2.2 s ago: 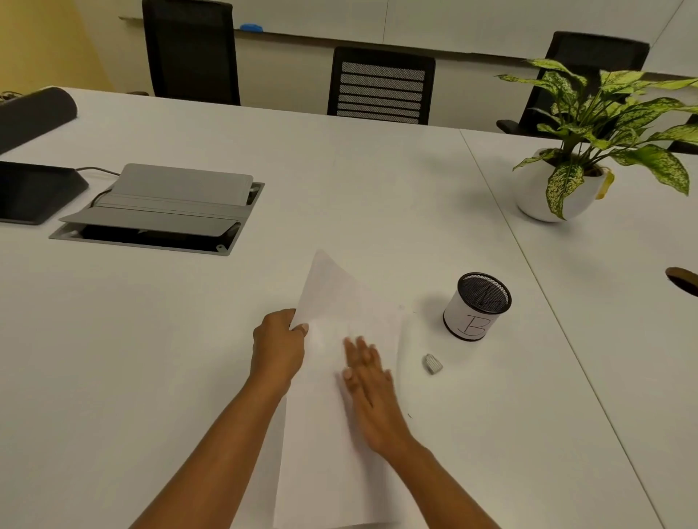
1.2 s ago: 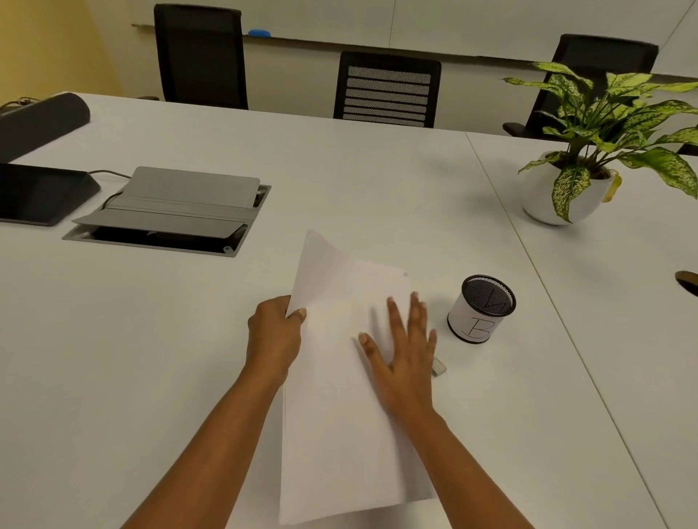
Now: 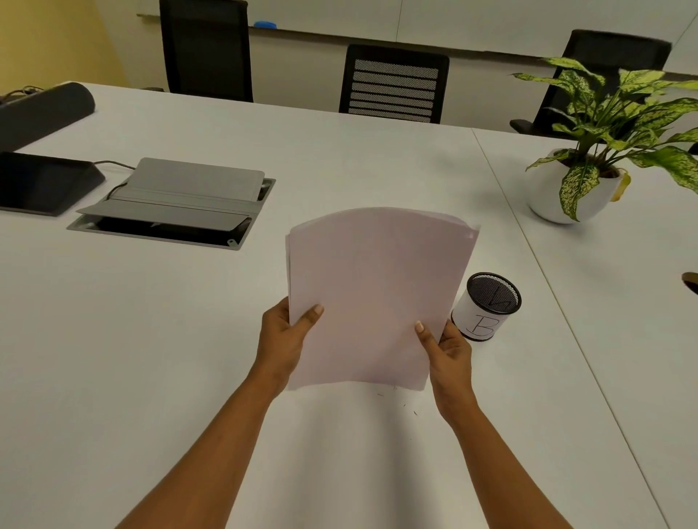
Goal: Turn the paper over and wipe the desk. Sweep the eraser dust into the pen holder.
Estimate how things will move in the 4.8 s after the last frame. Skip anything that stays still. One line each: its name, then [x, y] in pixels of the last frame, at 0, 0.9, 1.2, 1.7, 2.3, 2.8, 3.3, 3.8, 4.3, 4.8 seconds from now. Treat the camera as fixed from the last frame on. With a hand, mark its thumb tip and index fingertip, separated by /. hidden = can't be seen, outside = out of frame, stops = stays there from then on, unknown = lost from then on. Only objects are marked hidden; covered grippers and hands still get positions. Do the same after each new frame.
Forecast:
white paper sheets: [371, 300] [300, 295] stops
dark eraser dust: [410, 410] [410, 410] [410, 410] [410, 410] [410, 410] [410, 410] [410, 410] [410, 410] [389, 412] [368, 414]
left hand: [320, 303]/[319, 294] [246, 321]/[229, 307] [228, 351]/[220, 336] [291, 396]/[271, 368] [345, 374]/[325, 354] [344, 374]/[325, 358] [341, 372]/[326, 358] [339, 372]/[327, 357] [338, 379]/[328, 353] [340, 375]/[329, 351]
right hand: [416, 322]/[416, 308] [350, 334]/[353, 322] [334, 328]/[335, 322] [431, 364]/[434, 347] [421, 349]/[422, 328] [382, 370]/[380, 340] [398, 335]/[406, 314] [399, 345]/[394, 321] [376, 423]/[366, 383] [375, 435]/[376, 388]

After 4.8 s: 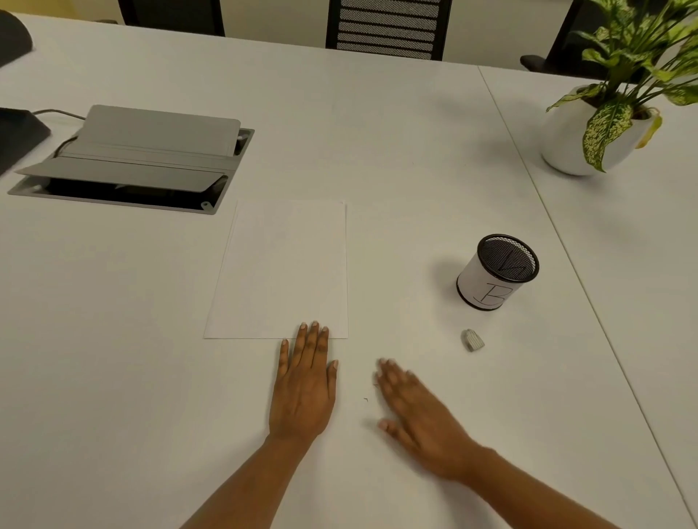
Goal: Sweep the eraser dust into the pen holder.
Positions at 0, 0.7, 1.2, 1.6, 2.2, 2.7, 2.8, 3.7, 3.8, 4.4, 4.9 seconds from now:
dark eraser dust: [368, 399] [340, 438] [358, 433] [361, 436] [361, 436] [367, 456] [365, 452] outside outside outside outside
left hand: [334, 357]/[322, 328] [331, 359]/[320, 325] [312, 383]/[301, 346] [299, 423]/[286, 367] [336, 452]/[308, 397] [356, 496]/[354, 437] [333, 478]/[329, 431] [316, 466]/[312, 426] [316, 465]/[312, 427] [311, 466]/[311, 426] [311, 468]/[312, 429]
right hand: [376, 420]/[375, 368] [365, 464]/[355, 410] [375, 476]/[375, 412] [421, 410]/[424, 370] [426, 433]/[425, 394] [395, 422]/[387, 385] [372, 427]/[365, 386] outside/[347, 508] [380, 518]/[360, 474] [377, 498]/[352, 466] outside/[339, 520]

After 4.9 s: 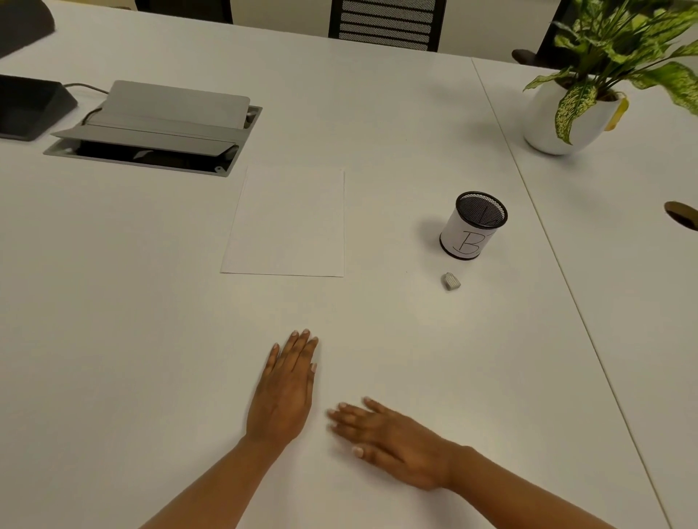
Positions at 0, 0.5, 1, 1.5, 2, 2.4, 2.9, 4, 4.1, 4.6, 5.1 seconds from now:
dark eraser dust: [346, 414] [344, 422] [341, 429] [345, 451] [345, 451] hidden hidden [337, 497] stops
left hand: [311, 358]/[312, 342] [312, 359]/[311, 344] [312, 362]/[311, 340] [293, 393]/[294, 372] [286, 414]/[283, 385] [285, 435]/[279, 395] [283, 442]/[278, 393] [283, 442]/[278, 397] [287, 443]/[280, 396] [299, 343]/[280, 314] [307, 315]/[275, 293]
right hand: [355, 431]/[333, 399] [343, 473]/[339, 411] [345, 480]/[342, 415] [336, 412]/[327, 373] [373, 432]/[366, 391] [352, 518]/[337, 463] outside/[314, 483] outside/[356, 467] outside/[342, 474] [381, 371]/[410, 335] [445, 240]/[497, 240]

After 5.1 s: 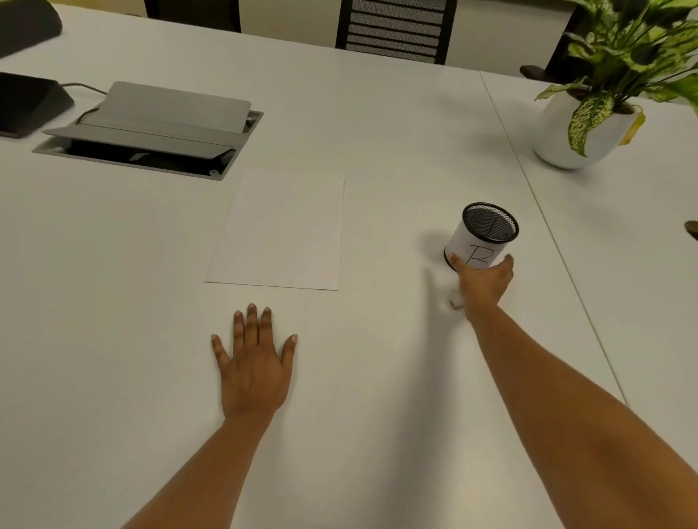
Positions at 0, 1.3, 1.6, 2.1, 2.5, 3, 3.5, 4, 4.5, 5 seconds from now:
black mesh pen holder with white label: [481, 238] [367, 372] [323, 375] [286, 350] [286, 351] stops
left hand: [294, 332]/[261, 306] [358, 424]/[333, 342] [351, 420]/[313, 352] [315, 389]/[271, 334] [316, 389]/[274, 336] stops
right hand: [449, 253]/[506, 256] [327, 402]/[375, 339] [325, 416]/[364, 335] [425, 347]/[443, 317] [416, 364]/[422, 326] [377, 423]/[367, 373] [363, 442]/[350, 391] [390, 315]/[398, 285] [403, 386]/[409, 343] [375, 395]/[372, 358]

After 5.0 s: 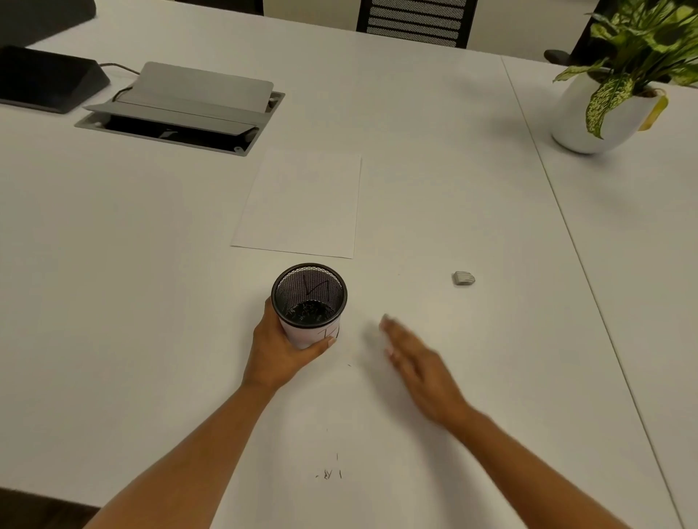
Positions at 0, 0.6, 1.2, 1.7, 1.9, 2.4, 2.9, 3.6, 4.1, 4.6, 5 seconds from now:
black mesh pen holder with white label: [310, 305] [296, 312] [268, 343] [261, 376] [258, 394] outside outside outside outside outside outside
dark eraser dust: [329, 473] [329, 473] [329, 473] [329, 473] [329, 473] [329, 473] [329, 473] [312, 510] outside hidden hidden
left hand: [334, 342]/[297, 294] [321, 346]/[280, 299] [300, 378]/[250, 328] [294, 416]/[244, 361] [290, 441]/[242, 380] outside/[250, 507] outside outside/[291, 503] outside/[291, 503] outside/[291, 508] outside/[287, 510]
right hand: [385, 348]/[383, 316] [359, 412]/[336, 398] [364, 410]/[341, 392] [357, 437]/[336, 409] [354, 441]/[344, 405] [353, 468]/[333, 440] [359, 457]/[346, 426] [339, 485]/[339, 433] outside/[304, 482] outside outside

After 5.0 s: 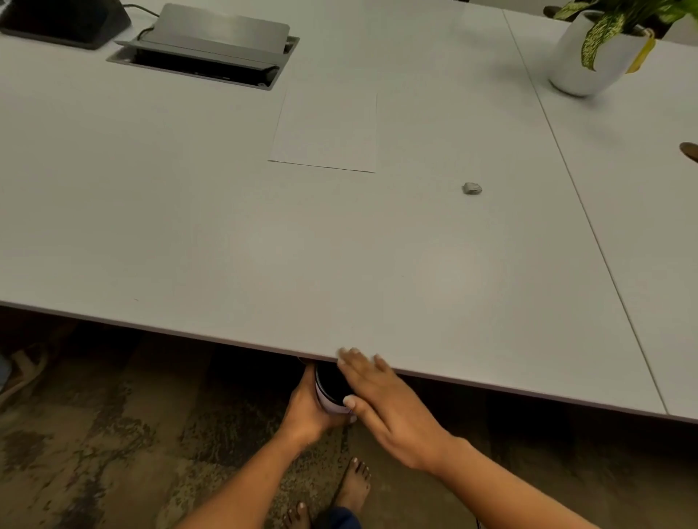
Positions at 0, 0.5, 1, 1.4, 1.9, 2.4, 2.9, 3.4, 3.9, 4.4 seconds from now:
black mesh pen holder with white label: [332, 392] [335, 391] [330, 392] [335, 391] [329, 395] [318, 401] [304, 392] [384, 247] [464, 135] [472, 128]
left hand: [358, 414]/[333, 359] [355, 419]/[331, 360] [353, 418]/[331, 360] [351, 422]/[325, 359] [343, 431]/[322, 366] [332, 446]/[312, 375] [325, 448]/[301, 361] [350, 289]/[324, 235] [375, 186]/[355, 160] [390, 159]/[365, 150]
right hand: [344, 397]/[333, 356] [344, 375]/[328, 347] [342, 398]/[326, 367] [338, 341]/[323, 325] [333, 365]/[318, 355] [321, 393]/[315, 374] [278, 441]/[317, 323] [365, 267]/[412, 202] [448, 137]/[495, 102] [456, 128]/[498, 103]

